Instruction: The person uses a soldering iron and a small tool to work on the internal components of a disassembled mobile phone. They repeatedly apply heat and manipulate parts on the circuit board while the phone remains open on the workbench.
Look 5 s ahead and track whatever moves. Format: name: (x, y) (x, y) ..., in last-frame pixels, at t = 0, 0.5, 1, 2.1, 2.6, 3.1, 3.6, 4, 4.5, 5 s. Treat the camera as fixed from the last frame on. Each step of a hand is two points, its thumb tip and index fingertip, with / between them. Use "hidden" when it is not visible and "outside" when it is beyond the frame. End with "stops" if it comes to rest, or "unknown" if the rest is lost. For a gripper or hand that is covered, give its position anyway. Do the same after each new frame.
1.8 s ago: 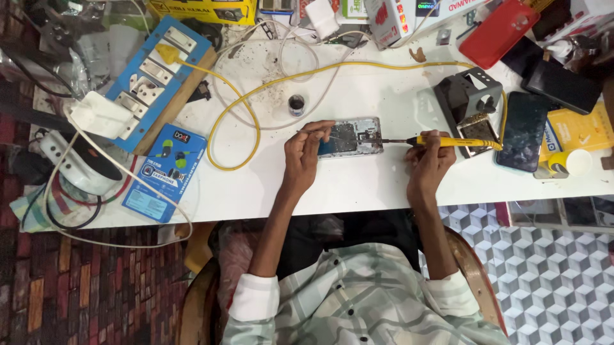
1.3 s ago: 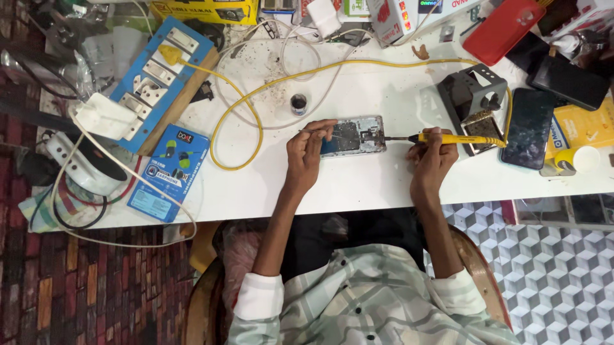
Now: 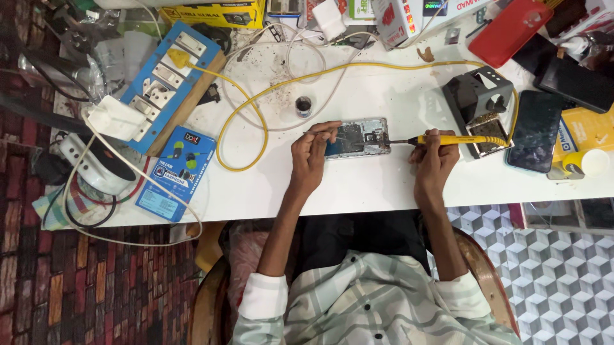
yellow soldering iron: (440, 140) (442, 139) (439, 138) (439, 143) (443, 144) (442, 144) (438, 149) stops
right hand: (435, 130)/(426, 138) (439, 129)/(430, 137) (433, 130)/(429, 138) (432, 135)/(426, 141) (435, 136)/(431, 143) (435, 136)/(435, 140) (430, 141)/(428, 146) (429, 144)/(427, 142) (430, 146)/(426, 146) (435, 144)/(432, 145)

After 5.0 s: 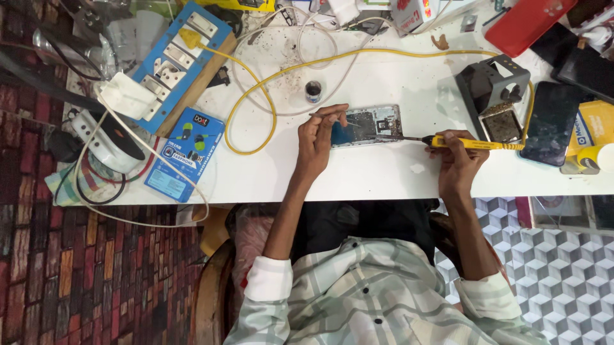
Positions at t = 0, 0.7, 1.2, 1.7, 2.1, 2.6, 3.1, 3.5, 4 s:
yellow soldering iron: (454, 143) (458, 143) (471, 141) (480, 137) (464, 140) (455, 138) (450, 136) (449, 137) (451, 154)
left hand: (334, 115)/(345, 107) (333, 113)/(345, 105) (333, 113)/(346, 108) (333, 114)/(343, 109) (323, 115)/(334, 120) (329, 117)/(343, 120) stops
right hand: (449, 135)/(445, 136) (455, 135)/(450, 138) (474, 131)/(458, 134) (488, 125)/(466, 133) (468, 129)/(450, 133) (456, 129)/(446, 134) (448, 126)/(442, 134) (444, 129)/(441, 136) (442, 146)/(445, 146)

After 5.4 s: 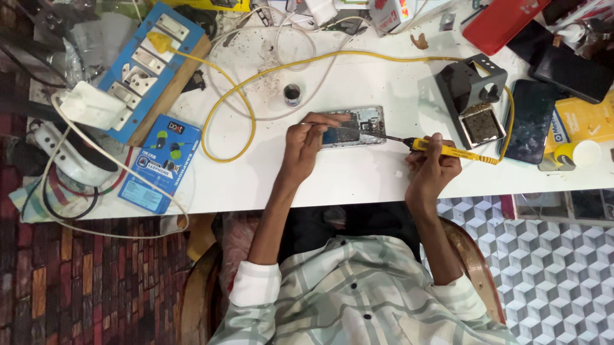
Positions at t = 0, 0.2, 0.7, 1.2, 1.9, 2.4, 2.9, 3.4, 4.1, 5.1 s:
metal tweezers: (321, 126) (323, 126) (324, 123) (328, 115) (309, 112) (314, 123) (299, 135) (300, 129) (324, 115) (321, 116)
left hand: (325, 124)/(335, 128) (323, 124)/(335, 128) (322, 119)/(332, 125) (334, 111)/(338, 121) (305, 108)/(316, 116) (305, 119)/(316, 122) (280, 133)/(292, 130) (290, 122)/(296, 125) (323, 111)/(329, 113) (320, 112)/(334, 112)
right hand: (439, 135)/(425, 144) (440, 136)/(427, 144) (442, 139)/(428, 144) (444, 139)/(427, 144) (453, 143)/(435, 149) (445, 136)/(428, 142) (451, 143)/(435, 141) (430, 143)/(428, 141) (427, 141)/(426, 143) (428, 138)/(423, 149)

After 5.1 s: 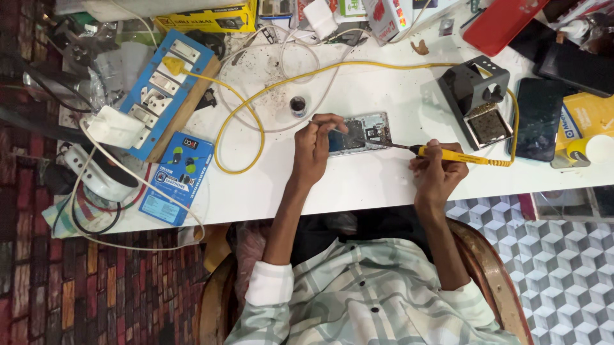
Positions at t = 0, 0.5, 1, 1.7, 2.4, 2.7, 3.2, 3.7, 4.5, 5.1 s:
yellow soldering iron: (440, 153) (450, 139) (445, 139) (444, 136) (444, 136) (447, 137) (448, 138) (452, 134) (460, 131) (443, 130)
left hand: (328, 121)/(340, 120) (329, 124)/(337, 129) (329, 123)/(336, 127) (328, 126)/(337, 128) (328, 125)/(337, 128) (325, 124)/(335, 129) stops
right hand: (435, 141)/(430, 152) (447, 126)/(435, 133) (441, 126)/(427, 133) (440, 125)/(427, 131) (441, 125)/(428, 130) (443, 126)/(431, 131) (444, 128)/(433, 130) (439, 123)/(435, 125) (456, 118)/(446, 125) (437, 114)/(426, 125)

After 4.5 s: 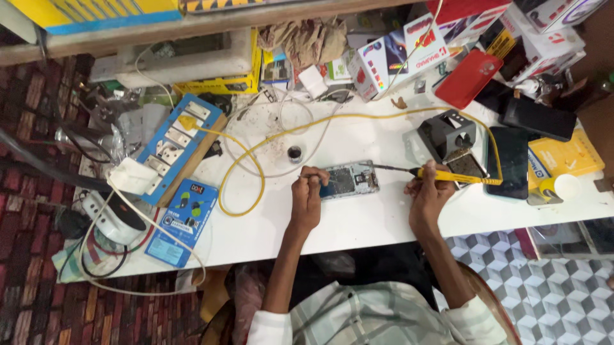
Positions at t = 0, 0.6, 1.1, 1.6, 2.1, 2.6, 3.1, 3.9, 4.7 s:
yellow soldering iron: (438, 175) (424, 175) (423, 174) (423, 172) (426, 173) (426, 172) (425, 171) (427, 172) (420, 173)
right hand: (433, 164)/(426, 170) (416, 162)/(408, 171) (414, 162)/(408, 169) (414, 160)/(408, 170) (417, 161)/(411, 169) (417, 160)/(411, 169) (417, 160)/(409, 168) (418, 160)/(412, 168) (407, 165)/(407, 168)

